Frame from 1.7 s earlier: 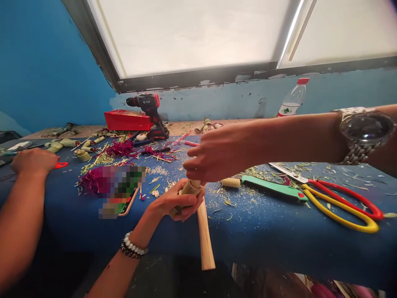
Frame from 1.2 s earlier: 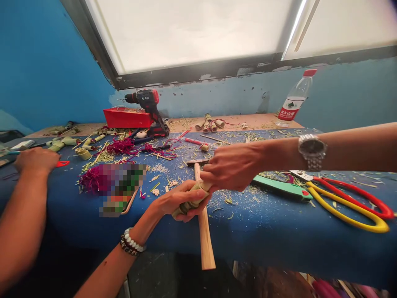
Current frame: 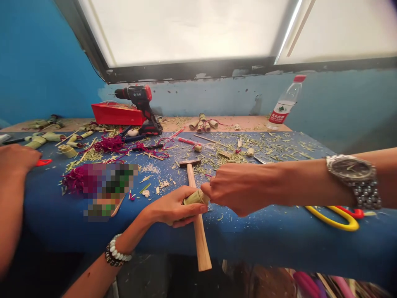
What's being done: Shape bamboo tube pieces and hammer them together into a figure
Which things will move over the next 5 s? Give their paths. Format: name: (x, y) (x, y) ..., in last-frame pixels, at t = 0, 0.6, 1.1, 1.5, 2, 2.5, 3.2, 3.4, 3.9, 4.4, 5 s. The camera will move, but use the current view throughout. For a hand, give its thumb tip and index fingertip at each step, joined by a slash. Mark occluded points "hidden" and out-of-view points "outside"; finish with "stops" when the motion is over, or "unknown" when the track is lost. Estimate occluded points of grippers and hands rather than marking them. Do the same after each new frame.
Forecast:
bamboo figure body of nested tubes: (195, 199) (197, 205) (194, 204) (191, 203) (192, 204) (193, 206) (177, 201) (169, 198) (157, 170) (172, 170) (186, 170)
wooden-handled hammer: (198, 222) (198, 222) (198, 222) (198, 222) (198, 222) (198, 222) (198, 222) (198, 222) (198, 222) (216, 191) (252, 147)
left hand: (211, 210)/(198, 215) (214, 220)/(201, 222) (208, 216)/(196, 221) (204, 213)/(199, 216) (206, 216)/(196, 219) (207, 217)/(198, 219) (183, 190)/(190, 202) (163, 176)/(176, 204) (169, 175)/(164, 170) (183, 171)/(172, 168) (196, 172)/(187, 179)
right hand: (227, 198)/(230, 204) (229, 202)/(222, 206) (225, 201)/(223, 207) (204, 203)/(218, 207) (219, 206)/(222, 213) (210, 205)/(219, 213) (173, 160)/(206, 181) (156, 144)/(172, 164) (186, 179)/(202, 189) (210, 186)/(222, 194) (267, 181)/(266, 182)

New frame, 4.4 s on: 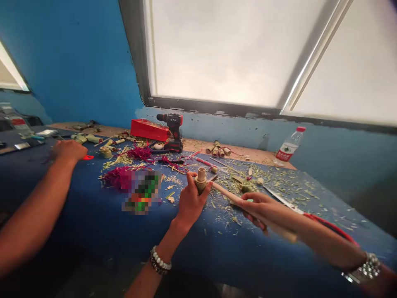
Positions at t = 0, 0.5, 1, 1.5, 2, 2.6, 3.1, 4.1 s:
bamboo figure body of nested tubes: (201, 181) (211, 183) (212, 185) (211, 185) (211, 185) (211, 184) (210, 184) (208, 185)
wooden-handled hammer: (239, 202) (269, 172) (270, 172) (266, 173) (266, 173) (262, 178) (258, 186) (250, 186)
left hand: (211, 183)/(200, 180) (220, 186)/(211, 191) (218, 188)/(211, 192) stops
right hand: (232, 199)/(239, 209) (279, 197)/(277, 201) (275, 198)/(280, 205) (276, 203)/(282, 213) (278, 203)/(279, 207) (277, 208)/(278, 208) (278, 211)/(278, 210) (274, 207)/(266, 199)

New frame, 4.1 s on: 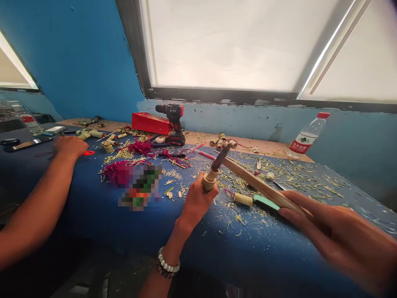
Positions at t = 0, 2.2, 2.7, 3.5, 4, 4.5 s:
bamboo figure body of nested tubes: (209, 180) (210, 182) (209, 182) (193, 180) (177, 192) (191, 181)
wooden-handled hammer: (257, 184) hidden hidden (250, 195) (208, 195) (215, 212)
left hand: (217, 184)/(211, 187) (216, 186)/(210, 188) (217, 185)/(209, 188) (199, 176)/(198, 177) (188, 192)/(184, 190) (200, 180)/(198, 179)

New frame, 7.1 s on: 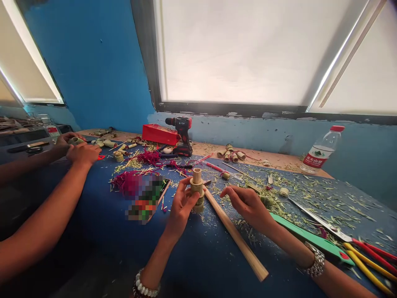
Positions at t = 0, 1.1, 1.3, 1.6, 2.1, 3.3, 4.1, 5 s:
short green bamboo piece: (267, 202) (267, 202) (267, 202) (267, 202) (267, 202) (267, 202) hidden (219, 179)
left hand: (199, 191)/(197, 180) (198, 192)/(198, 182) (198, 191)/(197, 182) (198, 191)/(198, 183) (198, 191)/(197, 182) (198, 191)/(196, 182) (197, 189)/(197, 181) (208, 196)/(208, 186)
right hand: (227, 189)/(222, 200) (218, 212)/(219, 221) (217, 213)/(220, 222) (216, 214)/(223, 224) (216, 214)/(224, 225) (216, 215)/(226, 225) (239, 193)/(238, 195) (218, 182)/(213, 176)

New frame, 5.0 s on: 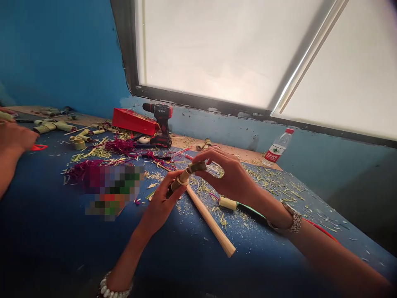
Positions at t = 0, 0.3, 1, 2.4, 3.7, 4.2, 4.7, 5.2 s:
short green bamboo piece: (198, 167) (199, 169) (207, 180) stops
flat pale bamboo strip: (228, 179) (228, 179) (228, 179) (213, 163) (227, 177) hidden hidden hidden
dark green bamboo sliver: hidden hidden hidden hidden hidden (231, 164) (209, 159) (186, 164)
left hand: (186, 186)/(186, 176) (188, 186)/(188, 177) (184, 181)/(183, 172) (184, 185)/(184, 177) (178, 179)/(180, 173) (179, 181)/(182, 175) stops
right hand: (197, 170)/(192, 164) (197, 175)/(192, 178) (248, 175)/(249, 174) (214, 168)/(211, 160) (227, 163)/(224, 165) (229, 169)/(227, 165) (211, 162)/(206, 157) (190, 166)/(182, 163)

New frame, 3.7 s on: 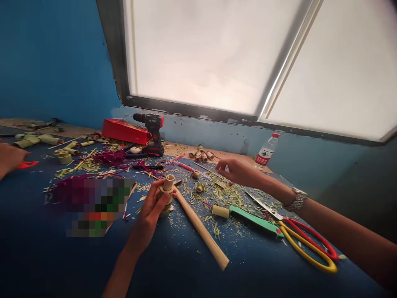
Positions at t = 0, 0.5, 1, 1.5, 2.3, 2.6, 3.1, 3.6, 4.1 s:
dark green bamboo sliver: hidden (223, 171) (198, 170) (176, 177) (178, 181) (176, 181) (175, 182) (178, 182) hidden
left hand: (169, 191)/(171, 184) (170, 194)/(174, 187) (168, 194)/(174, 187) (168, 196)/(174, 189) stops
right hand: (219, 171)/(217, 173) (222, 176)/(220, 172) (200, 173)/(195, 169) (180, 178)/(171, 176) (185, 178)/(173, 183) (181, 178)/(171, 183) (182, 179)/(173, 187) (181, 184)/(174, 185) unknown

